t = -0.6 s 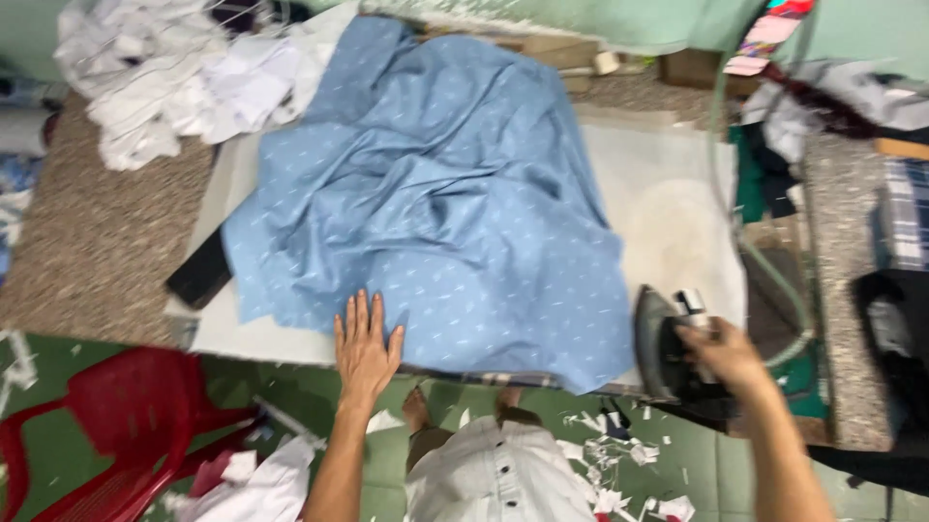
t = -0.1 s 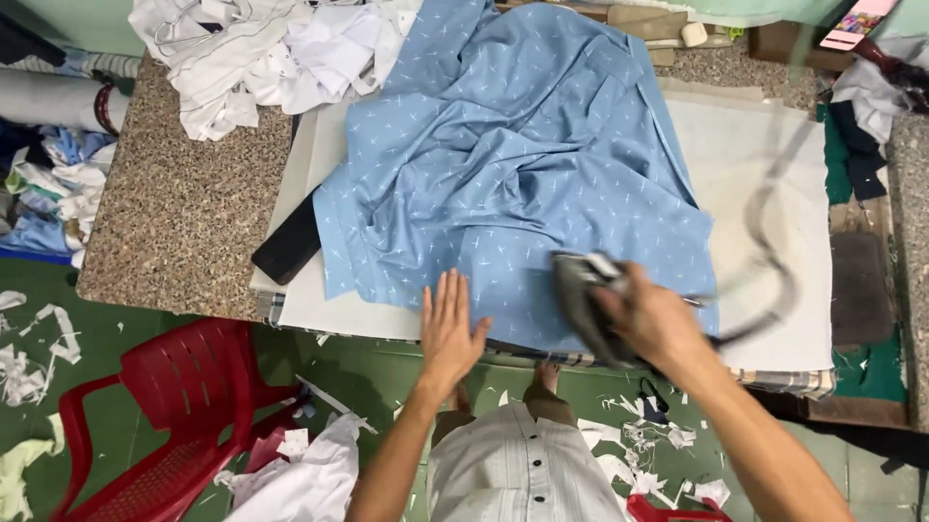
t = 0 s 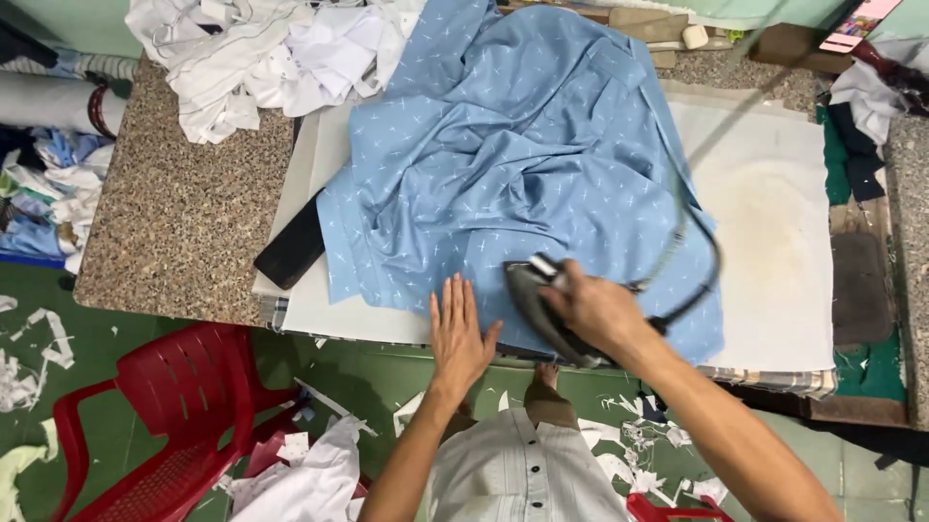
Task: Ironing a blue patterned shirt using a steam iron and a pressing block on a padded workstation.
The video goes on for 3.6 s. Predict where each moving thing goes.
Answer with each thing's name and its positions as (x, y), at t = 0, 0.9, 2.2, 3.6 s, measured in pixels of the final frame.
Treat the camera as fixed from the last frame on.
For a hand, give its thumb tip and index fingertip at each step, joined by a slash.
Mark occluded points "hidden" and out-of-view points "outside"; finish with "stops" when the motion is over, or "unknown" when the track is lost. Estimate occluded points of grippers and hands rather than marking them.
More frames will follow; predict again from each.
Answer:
steam iron: (553, 307) (586, 275) outside outside
blue patterned shirt: (520, 181) (520, 181) (520, 181) (601, 209)
left hand: (503, 319)/(469, 282) (499, 321)/(460, 286) (661, 316)/(640, 268) (585, 307)/(597, 265)
right hand: (550, 294)/(569, 275) (553, 277)/(572, 275) (915, 255)/(925, 271) (609, 200)/(626, 169)

